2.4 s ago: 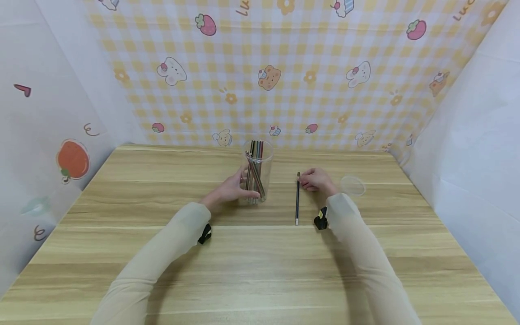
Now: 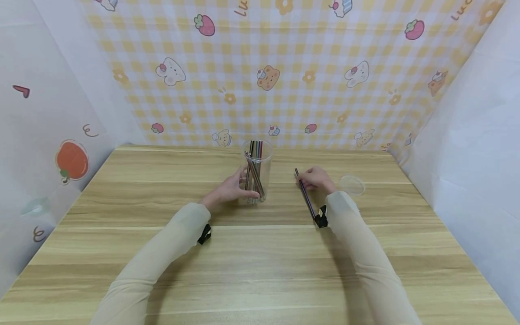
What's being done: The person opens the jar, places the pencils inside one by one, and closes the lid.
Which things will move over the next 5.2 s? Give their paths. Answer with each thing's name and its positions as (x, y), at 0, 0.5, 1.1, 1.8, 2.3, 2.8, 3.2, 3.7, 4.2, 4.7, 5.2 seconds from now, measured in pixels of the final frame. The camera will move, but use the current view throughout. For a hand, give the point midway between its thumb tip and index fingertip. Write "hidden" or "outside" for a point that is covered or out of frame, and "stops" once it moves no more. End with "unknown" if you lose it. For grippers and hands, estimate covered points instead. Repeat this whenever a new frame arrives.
dark purple pencil: (306, 195) (304, 190) (307, 181) (308, 163) (307, 148) (300, 127) (294, 117) (287, 107) (274, 107) (262, 144) (260, 154)
right hand: (297, 180) (297, 169) (302, 159) (304, 144) (302, 128) (295, 106) (289, 94) (282, 85) (272, 88) (254, 127) (251, 139)

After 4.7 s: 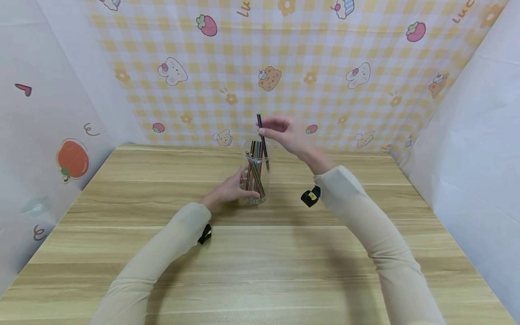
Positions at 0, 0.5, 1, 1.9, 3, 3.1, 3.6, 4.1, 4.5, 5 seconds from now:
dark purple pencil: (264, 144) (261, 154) hidden hidden hidden hidden hidden hidden hidden hidden
right hand: (256, 127) (253, 139) (255, 139) (286, 134) (347, 164) (351, 167) (357, 183) (354, 188) (354, 185) (355, 176)

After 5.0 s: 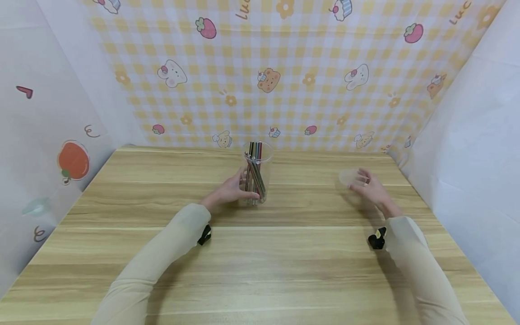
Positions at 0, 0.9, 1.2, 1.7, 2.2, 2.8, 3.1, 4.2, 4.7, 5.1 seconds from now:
clear round plastic lid: (350, 178) (331, 172) (324, 170) (322, 167) (314, 169) (298, 167) (295, 157) (275, 139) (260, 144) (256, 147)
right hand: (354, 176) (332, 171) (325, 169) (322, 167) (314, 168) (300, 163) (296, 152) (272, 134) (253, 142) (246, 149)

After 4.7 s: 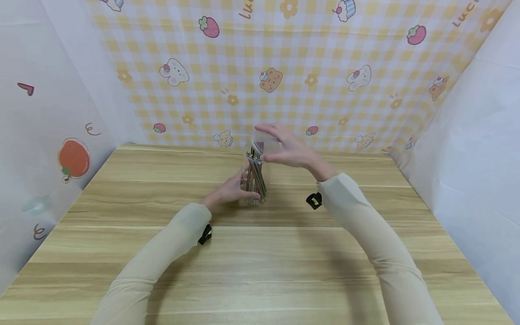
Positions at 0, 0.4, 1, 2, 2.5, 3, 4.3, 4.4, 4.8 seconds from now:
right hand: (255, 142) (248, 149) (246, 151) (243, 148) (248, 151) (249, 147) (253, 147) stops

